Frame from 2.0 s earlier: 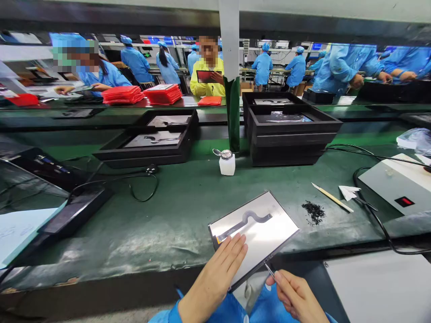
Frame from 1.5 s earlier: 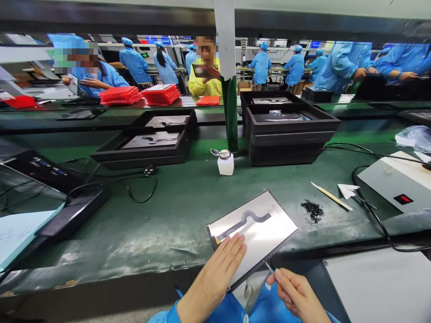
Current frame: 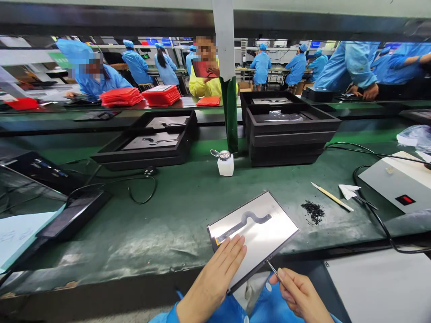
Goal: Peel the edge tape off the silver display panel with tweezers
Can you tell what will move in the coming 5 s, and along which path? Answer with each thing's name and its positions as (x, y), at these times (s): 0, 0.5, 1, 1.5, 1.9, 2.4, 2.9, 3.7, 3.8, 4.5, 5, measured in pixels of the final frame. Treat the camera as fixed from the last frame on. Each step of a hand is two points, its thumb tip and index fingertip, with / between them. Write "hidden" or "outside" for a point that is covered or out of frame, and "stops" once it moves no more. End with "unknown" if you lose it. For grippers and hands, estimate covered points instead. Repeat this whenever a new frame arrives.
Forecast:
right hand: (280, 269)/(269, 286) (281, 268)/(271, 287) (282, 270)/(272, 287) (283, 267)/(272, 285) (283, 265)/(273, 284) (285, 265)/(274, 283) (284, 265)/(274, 282) (276, 273)/(277, 292) (275, 274)/(272, 285) (272, 278)/(274, 292) (273, 276)/(271, 289)

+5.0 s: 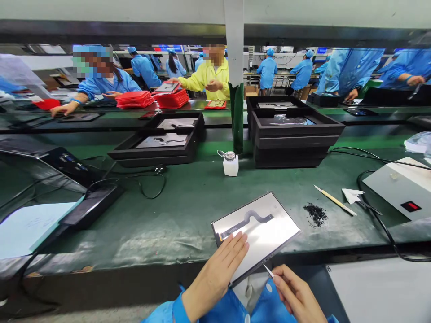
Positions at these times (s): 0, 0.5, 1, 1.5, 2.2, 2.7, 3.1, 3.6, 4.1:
right hand: (274, 273)/(272, 287) (273, 272)/(272, 291) (272, 272)/(271, 290) (274, 272)/(268, 290) (275, 270)/(266, 286) (277, 269)/(269, 286) (279, 268)/(270, 287) stops

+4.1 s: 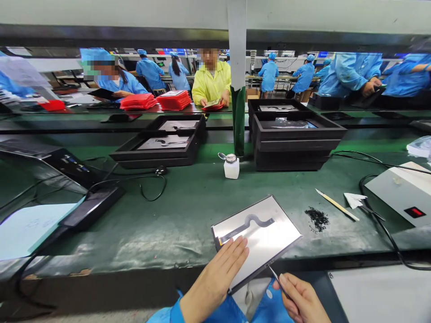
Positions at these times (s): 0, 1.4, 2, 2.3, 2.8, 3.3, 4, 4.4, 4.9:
metal tweezers: (277, 278) (269, 280) (269, 281) (269, 281) (268, 281) (269, 279) (272, 284) stops
left hand: (223, 267)/(251, 249) (224, 268)/(250, 251) (223, 268)/(251, 249) (223, 269)/(251, 250) (221, 272)/(251, 249) (222, 269)/(254, 244) (269, 281)/(276, 271) (270, 274)/(273, 274) (270, 276)/(273, 277)
right hand: (281, 273)/(274, 291) (274, 279)/(267, 289) (273, 286)/(270, 288) (273, 284)/(268, 292) (271, 285)/(267, 292) (272, 282)/(272, 293) (273, 277)/(270, 293) (272, 292)/(276, 299) (273, 289)/(279, 299)

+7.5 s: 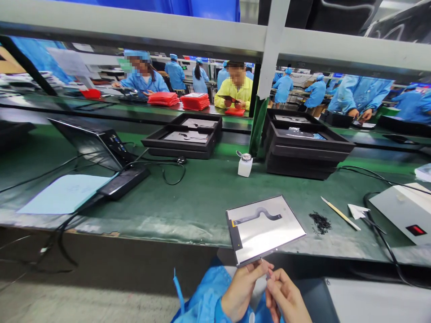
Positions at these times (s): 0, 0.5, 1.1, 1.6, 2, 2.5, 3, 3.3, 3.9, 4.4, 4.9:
metal tweezers: (267, 275) (267, 275) (267, 277) (266, 277) (265, 279) (265, 278) (264, 279) (263, 279) stops
left hand: (267, 263)/(269, 268) (267, 262)/(269, 271) (265, 265)/(268, 267) (263, 265)/(267, 265) (264, 267)/(268, 268) (263, 266)/(267, 266) (261, 265)/(267, 268) (262, 266)/(265, 272) (259, 265)/(265, 268) stops
right hand: (270, 277)/(268, 288) (268, 277)/(269, 292) (268, 276)/(264, 292) (269, 274)/(263, 295) (267, 275)/(262, 294) (266, 275)/(260, 293) (265, 272)/(260, 293) (263, 277)/(262, 295) (263, 274)/(257, 295) (263, 274)/(253, 298) (262, 277)/(252, 300)

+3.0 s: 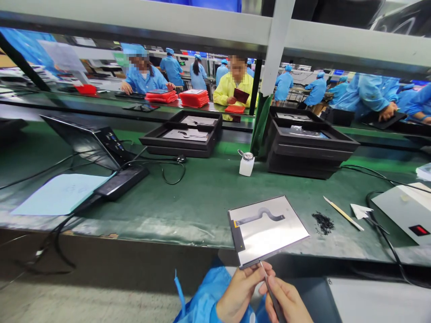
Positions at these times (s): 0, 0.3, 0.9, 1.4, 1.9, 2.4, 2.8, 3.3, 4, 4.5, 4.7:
left hand: (266, 267)/(270, 269) (266, 267)/(269, 273) (264, 266)/(268, 269) (263, 267)/(268, 271) (262, 268)/(266, 270) (262, 268)/(265, 271) (261, 268)/(264, 270) (261, 271)/(262, 273) stops
right hand: (269, 273)/(264, 294) (267, 279)/(265, 296) (267, 276)/(260, 297) (267, 275)/(257, 299) (266, 278)/(255, 302) (266, 277)/(257, 299) (266, 276)/(258, 298) (263, 278)/(258, 295) (262, 281)/(254, 299) (262, 278)/(254, 297) (259, 286)/(259, 295)

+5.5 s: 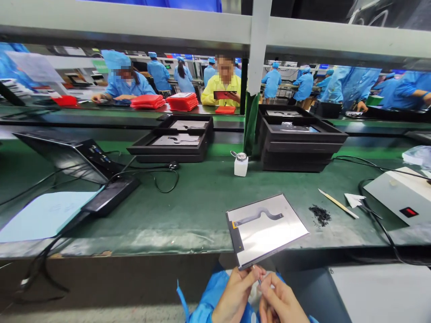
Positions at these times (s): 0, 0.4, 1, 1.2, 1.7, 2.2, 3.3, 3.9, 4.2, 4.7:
silver display panel with flex cable: (265, 230) (265, 229) (251, 228) (251, 227) (249, 229) (251, 228) stops
metal tweezers: (260, 280) (259, 274) (280, 270) (280, 271) (279, 273) (278, 276) (276, 275) (278, 279) stops
left hand: (259, 267)/(262, 274) (241, 250)/(252, 262) (260, 266)/(268, 268) (270, 278)/(275, 272) (273, 269)/(273, 273) (274, 269)/(273, 273) (275, 271)/(274, 274) stops
right hand: (261, 281)/(259, 294) (264, 275)/(261, 289) (283, 267)/(283, 286) (283, 264)/(285, 285) (280, 273)/(284, 289) (282, 274)/(285, 290) (282, 274)/(285, 293) (280, 274)/(283, 296) (276, 282)/(283, 294) (276, 278)/(281, 295)

